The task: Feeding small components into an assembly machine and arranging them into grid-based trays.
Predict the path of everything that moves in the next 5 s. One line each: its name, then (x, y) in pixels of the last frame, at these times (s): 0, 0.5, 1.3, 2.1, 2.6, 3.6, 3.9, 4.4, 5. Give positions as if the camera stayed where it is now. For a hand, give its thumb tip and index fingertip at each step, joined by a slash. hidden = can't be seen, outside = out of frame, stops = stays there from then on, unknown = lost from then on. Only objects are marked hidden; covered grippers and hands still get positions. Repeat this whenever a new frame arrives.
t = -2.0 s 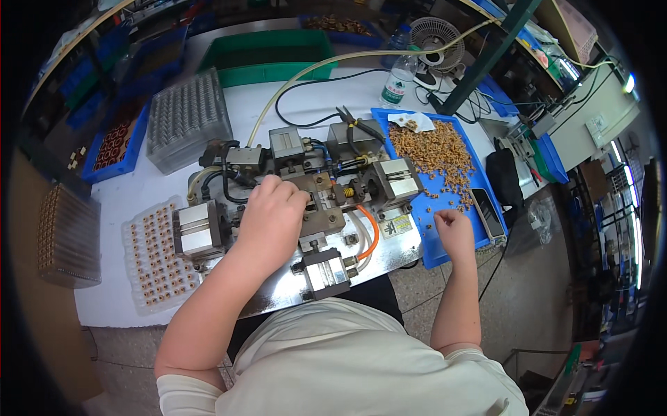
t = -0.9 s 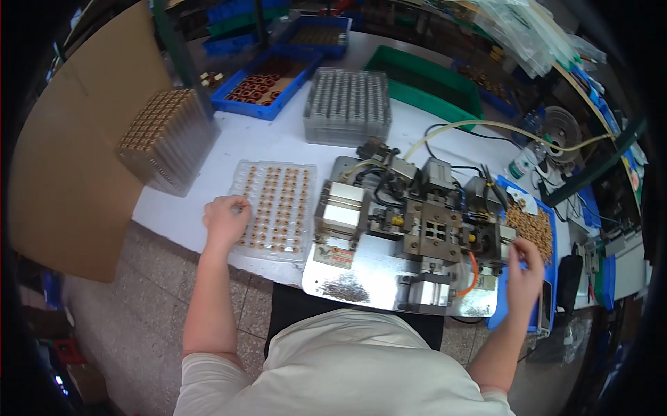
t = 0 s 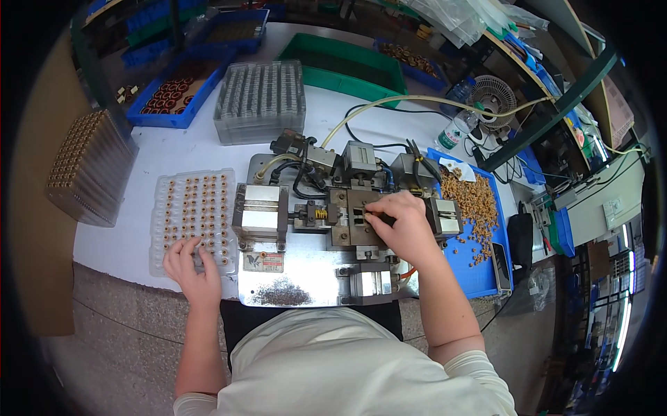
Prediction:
small copper-coloured component: hidden hidden (451, 248) (395, 213) (370, 216) (363, 214) (366, 215) (254, 238) (160, 255)
left hand: (201, 253)/(198, 238) (219, 228)/(221, 215) (360, 206)/(366, 198) (156, 265)/(154, 258) (194, 252)/(192, 242) (304, 211)/(312, 201) (363, 220)/(366, 213) (369, 205)/(373, 197) (154, 261)/(155, 257)
right hand: (372, 218)/(370, 215) (369, 219)/(366, 214) (452, 250)/(454, 251) (401, 219)/(400, 212) (377, 219)/(375, 214) (376, 219)/(374, 213) (461, 235)/(462, 230) (449, 278)/(451, 272) (466, 229)/(468, 221)

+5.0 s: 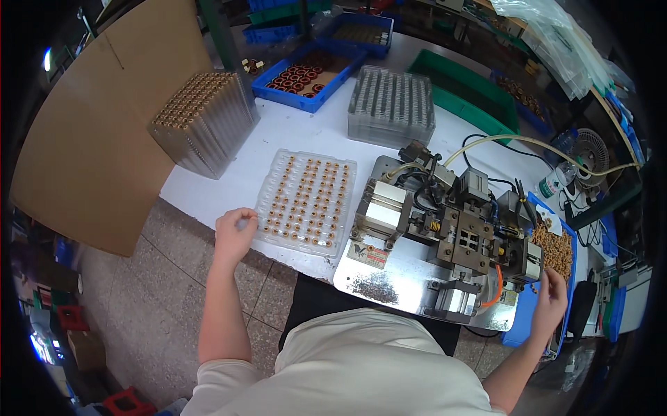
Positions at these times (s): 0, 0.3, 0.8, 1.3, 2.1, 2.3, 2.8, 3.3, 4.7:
small copper-coloured component: (545, 269) (478, 238) (464, 236) (462, 238) (467, 237) (478, 226) (259, 199) hidden hidden
small copper-coloured component: hidden hidden hidden hidden hidden (514, 301) (549, 284) (469, 238) (464, 240)
left hand: (249, 222)/(252, 219) (245, 220)/(245, 215) (306, 227)/(310, 219) (301, 227)/(306, 218) (458, 242)/(465, 238) (465, 234)/(475, 226) (259, 204)/(260, 199) (247, 210)/(247, 203) (397, 214)/(410, 207)
right hand: (542, 278)/(546, 271) (482, 246)/(484, 239) (468, 242)/(468, 238) (468, 241)/(468, 237) (523, 302)/(525, 298) (513, 306)/(514, 301) (549, 291)/(551, 288) (473, 244)/(474, 239) (469, 245)/(467, 238)

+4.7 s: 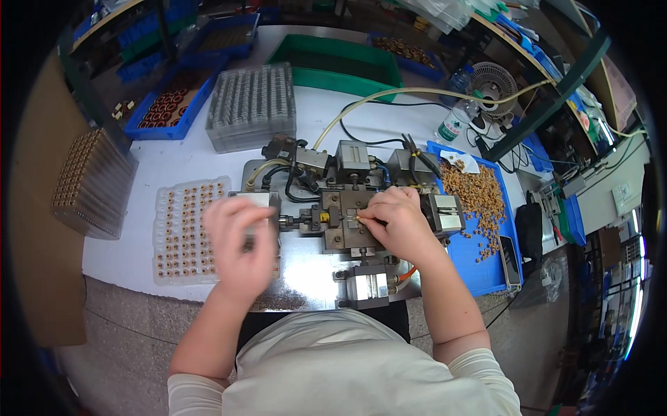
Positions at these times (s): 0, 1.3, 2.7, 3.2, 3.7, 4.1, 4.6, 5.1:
small copper-coloured component: (359, 217) (307, 182) hidden hidden hidden hidden hidden hidden
small copper-coloured component: hidden (472, 254) (358, 215) (356, 214) (366, 215) (357, 208) (166, 215) hidden
small copper-coloured component: hidden hidden hidden hidden hidden (478, 243) (496, 233) (386, 209)
left hand: (263, 223)/(270, 213) (308, 192)/(311, 181) (192, 266)/(191, 257) (189, 266)/(188, 258) (363, 219)/(366, 211) (347, 220)/(352, 210) (164, 222)/(165, 216) (154, 246)/(154, 242)
right hand: (365, 221)/(361, 215) (476, 257)/(476, 257) (368, 219)/(366, 214) (363, 218)/(361, 215) (445, 204)/(444, 191) (482, 245)/(484, 251) (495, 234)/(498, 231) (393, 216)/(392, 207)

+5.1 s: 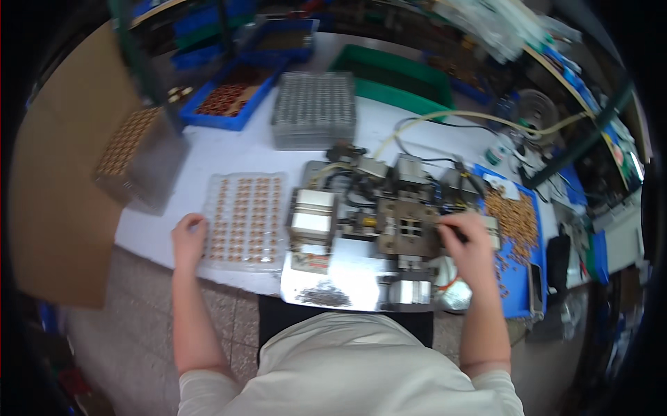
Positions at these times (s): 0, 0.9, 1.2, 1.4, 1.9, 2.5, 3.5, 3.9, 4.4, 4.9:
small copper-coloured component: (438, 224) (412, 226) (410, 227) (411, 226) (415, 223) (229, 174) hidden hidden hidden hidden
small copper-coloured component: hidden hidden hidden hidden (524, 260) (519, 273) (415, 227) stops
left hand: (201, 224)/(201, 221) (230, 248)/(230, 239) (246, 227)/(250, 218) (355, 216)/(366, 208) (411, 228)/(415, 225) (226, 180)/(228, 174) (223, 228)/(223, 219) (246, 246)/(248, 237) (350, 218)/(359, 209) (407, 230)/(411, 226)
right hand: (443, 231)/(443, 223) (420, 230)/(419, 227) (417, 230)/(415, 226) (421, 231)/(417, 224) (521, 263)/(521, 260) (520, 271)/(521, 270) (422, 232)/(421, 228) (420, 231)/(420, 227) (421, 231)/(418, 225) (519, 260)/(519, 258)

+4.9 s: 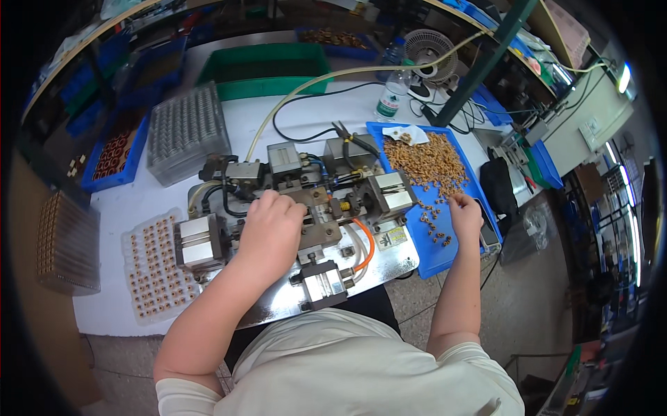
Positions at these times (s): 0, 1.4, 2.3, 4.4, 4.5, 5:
small copper-coloured component: (450, 198) (306, 210) (302, 215) hidden hidden hidden
left hand: (300, 221)/(302, 216) (130, 270)/(130, 267) (157, 288)/(150, 275) (127, 264)/(126, 260) (123, 266)/(122, 261) (163, 296)/(161, 286)
right hand: (450, 199)/(449, 197) (315, 213)/(312, 207) (311, 216)/(306, 212) (323, 212)/(320, 206) (316, 214)/(312, 210) (316, 215)/(314, 211)

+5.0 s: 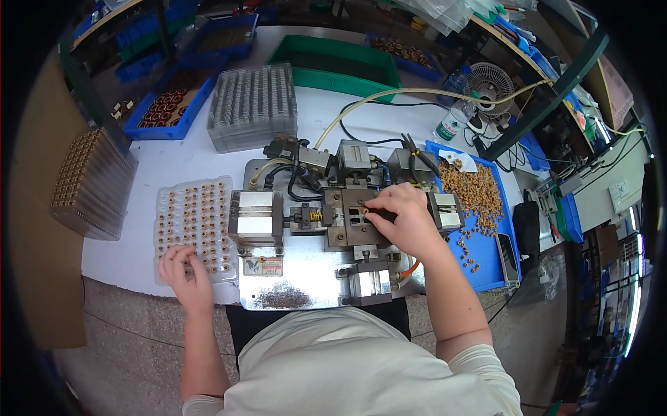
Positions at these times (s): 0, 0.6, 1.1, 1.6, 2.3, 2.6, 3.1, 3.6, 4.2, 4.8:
small copper-coloured component: (365, 210) (362, 211) (360, 212) (359, 215) (362, 214) (362, 212) (183, 167) (162, 206) hidden hidden
small copper-coloured component: hidden hidden hidden hidden hidden hidden (475, 260) (489, 231) (365, 210) (363, 212)
left hand: (191, 260)/(191, 250) (194, 263)/(196, 255) (194, 264)/(196, 255) (193, 263)/(196, 255) (357, 218)/(360, 214) (358, 215)/(362, 208) (183, 173)/(183, 168) (161, 210)/(163, 205) (182, 239)/(180, 230) (206, 266)/(207, 257)
right hand: (372, 215)/(371, 211) (370, 217)/(369, 213) (371, 215)/(368, 213) (367, 216)/(365, 212) (454, 218)/(454, 212) (486, 256)/(486, 260) (478, 261)/(482, 261) (487, 238)/(489, 236) (373, 215)/(370, 210) (371, 216)/(367, 212)

